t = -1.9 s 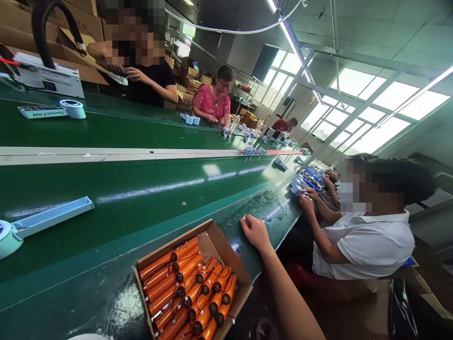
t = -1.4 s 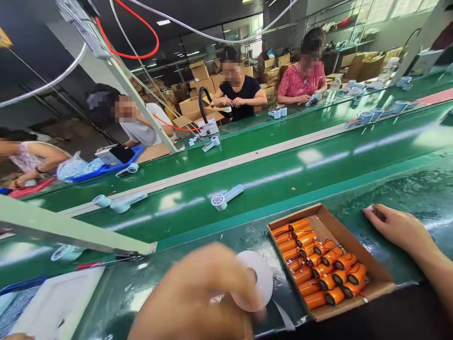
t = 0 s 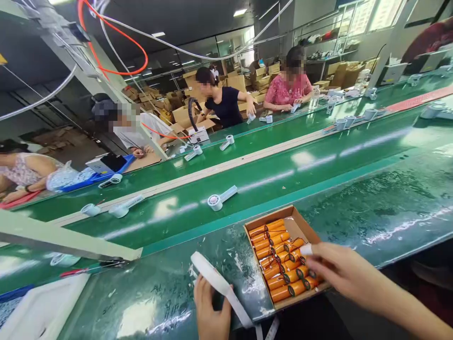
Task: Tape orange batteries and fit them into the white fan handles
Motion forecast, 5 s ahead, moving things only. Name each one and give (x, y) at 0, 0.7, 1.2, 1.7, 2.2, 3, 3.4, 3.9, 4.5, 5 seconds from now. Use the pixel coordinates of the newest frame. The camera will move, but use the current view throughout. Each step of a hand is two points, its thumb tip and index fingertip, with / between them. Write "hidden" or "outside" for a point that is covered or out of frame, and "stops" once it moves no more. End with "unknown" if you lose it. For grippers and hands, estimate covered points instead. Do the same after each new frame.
white tape roll: (211, 274) (218, 276) (222, 275) (239, 309) (251, 304) (266, 308) (254, 294) (253, 296) (219, 278) (224, 273)
left hand: (222, 290)/(213, 276) (231, 290)/(221, 277) (236, 293)/(223, 276) (261, 328)/(246, 308) (269, 318)/(262, 310) outside/(276, 312) (277, 326)/(261, 296) (272, 324)/(257, 292) (236, 291)/(224, 277) (235, 291)/(227, 276)

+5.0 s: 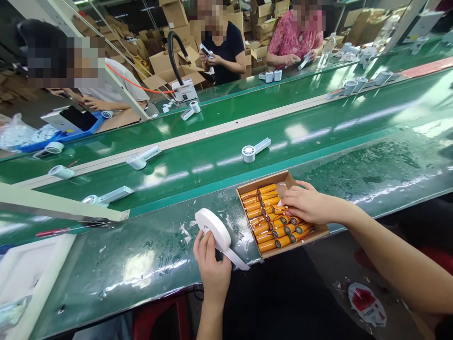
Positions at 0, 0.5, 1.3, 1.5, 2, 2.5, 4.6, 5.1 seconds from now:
white tape roll: (213, 230) (229, 238) (252, 248) (257, 260) (264, 257) (268, 255) (179, 237) (179, 237)
orange battery: hidden (279, 211) (295, 220) (292, 229) (298, 224) (312, 213) (370, 176) (362, 165)
white handheld fan body: (255, 150) (255, 150) (255, 150) (255, 150) (255, 150) (255, 150) hidden (290, 152)
left hand: (224, 243)/(216, 232) (228, 253)/(232, 244) (237, 263)/(255, 254) (238, 273)/(254, 270) (247, 271)/(265, 263) (256, 269)/(275, 257) unknown
right hand: (287, 208)/(283, 210) (283, 209)/(283, 211) (288, 232)/(291, 233) (288, 244)/(294, 244) (291, 233)/(283, 221) (308, 217)/(302, 207) (361, 177)/(370, 171) (356, 170)/(362, 164)

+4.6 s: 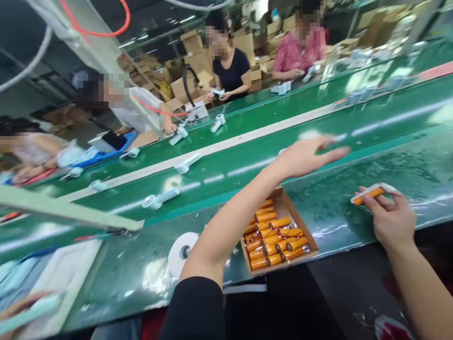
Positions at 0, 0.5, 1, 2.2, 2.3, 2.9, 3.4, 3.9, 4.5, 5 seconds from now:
white tape roll: (184, 253) (184, 253) (184, 253) (189, 258) (187, 260) (201, 258) (212, 267) (217, 263) (216, 268) (221, 266)
orange battery: (369, 195) (362, 197) (306, 170) hidden hidden (319, 146) stops
white handheld fan body: hidden (292, 167) (290, 175) (280, 158) (279, 156) (310, 144) stops
right hand: (363, 194)/(376, 187) (356, 187)/(366, 179) (303, 167)/(300, 159) unknown

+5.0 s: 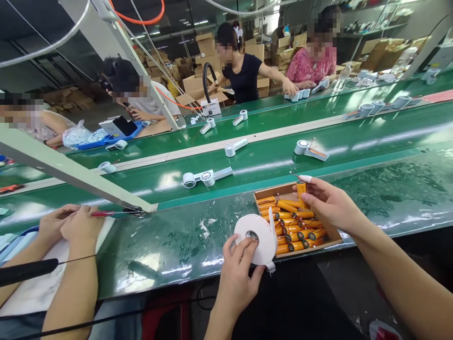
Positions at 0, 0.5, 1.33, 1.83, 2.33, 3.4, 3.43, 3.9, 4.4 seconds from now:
white tape roll: (255, 239) (275, 235) (216, 227) (243, 187) stops
orange battery: (302, 195) (299, 226) hidden hidden (372, 184) (304, 157) (304, 158) (311, 156) (314, 158)
white handheld fan body: (235, 146) (235, 146) (235, 146) (235, 146) (283, 150) (295, 159) (295, 160) (302, 159) (307, 157)
left hand: (255, 262)/(257, 243) (266, 259)/(277, 241) (220, 254)/(217, 238) (237, 136)/(232, 140) (276, 160)/(279, 156) (299, 151)/(299, 153) (299, 151)/(299, 153) (304, 151)/(303, 152) (307, 151)/(306, 152)
right hand: (301, 195)/(296, 180) (298, 223)/(289, 207) unknown

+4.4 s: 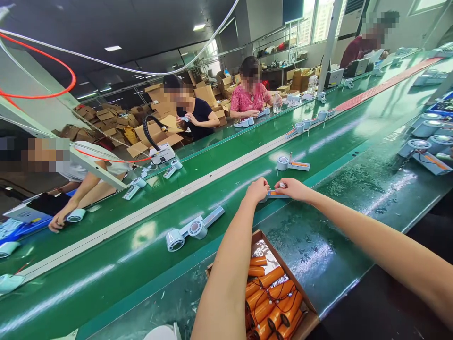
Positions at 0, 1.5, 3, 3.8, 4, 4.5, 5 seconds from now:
white tape roll: (161, 333) outside outside outside outside outside outside
orange battery: (276, 193) (286, 185) (302, 173) stops
orange battery: hidden hidden hidden hidden (363, 230) (347, 235) (306, 215)
white handheld fan body: (270, 194) (277, 186) (294, 174) stops
white handheld fan body: (204, 223) (204, 223) (204, 223) (204, 223) (204, 223) (251, 195) (264, 209)
left hand: (267, 187)/(268, 187) outside outside outside outside (253, 207)/(249, 203) (260, 214)/(260, 212)
right hand: (275, 191)/(277, 190) (280, 194)/(281, 189) outside (275, 322)/(282, 275) (354, 228)/(361, 212) (349, 232)/(351, 214) (301, 214)/(301, 198)

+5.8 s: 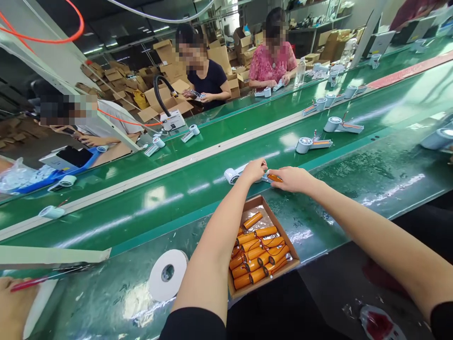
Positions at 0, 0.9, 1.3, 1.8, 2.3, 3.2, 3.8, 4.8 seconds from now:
white tape roll: (168, 274) (157, 288) (158, 289) (175, 290) (209, 286) (168, 293) (150, 293) hidden
orange battery: (275, 177) (265, 184) (258, 191) stops
orange battery: hidden hidden hidden (252, 225) (250, 260) (347, 179) (337, 189) (282, 167)
white handheld fan body: (265, 177) (275, 161) (247, 190) stops
white handheld fan body: (234, 174) (234, 174) (234, 174) (234, 174) (234, 174) (234, 174) (265, 159) (268, 178)
left hand: (265, 168)/(267, 168) (171, 307)/(171, 288) (189, 294)/(182, 289) (201, 307)/(191, 290) (211, 304)/(217, 289) (187, 307)/(177, 295) (273, 176)/(272, 163) (259, 179)/(263, 180)
right hand: (272, 183)/(268, 174) (279, 169)/(282, 164) outside (262, 225)/(250, 223) (243, 272)/(240, 246) (347, 183)/(348, 175) (334, 193)/(339, 185) (280, 168)/(280, 158)

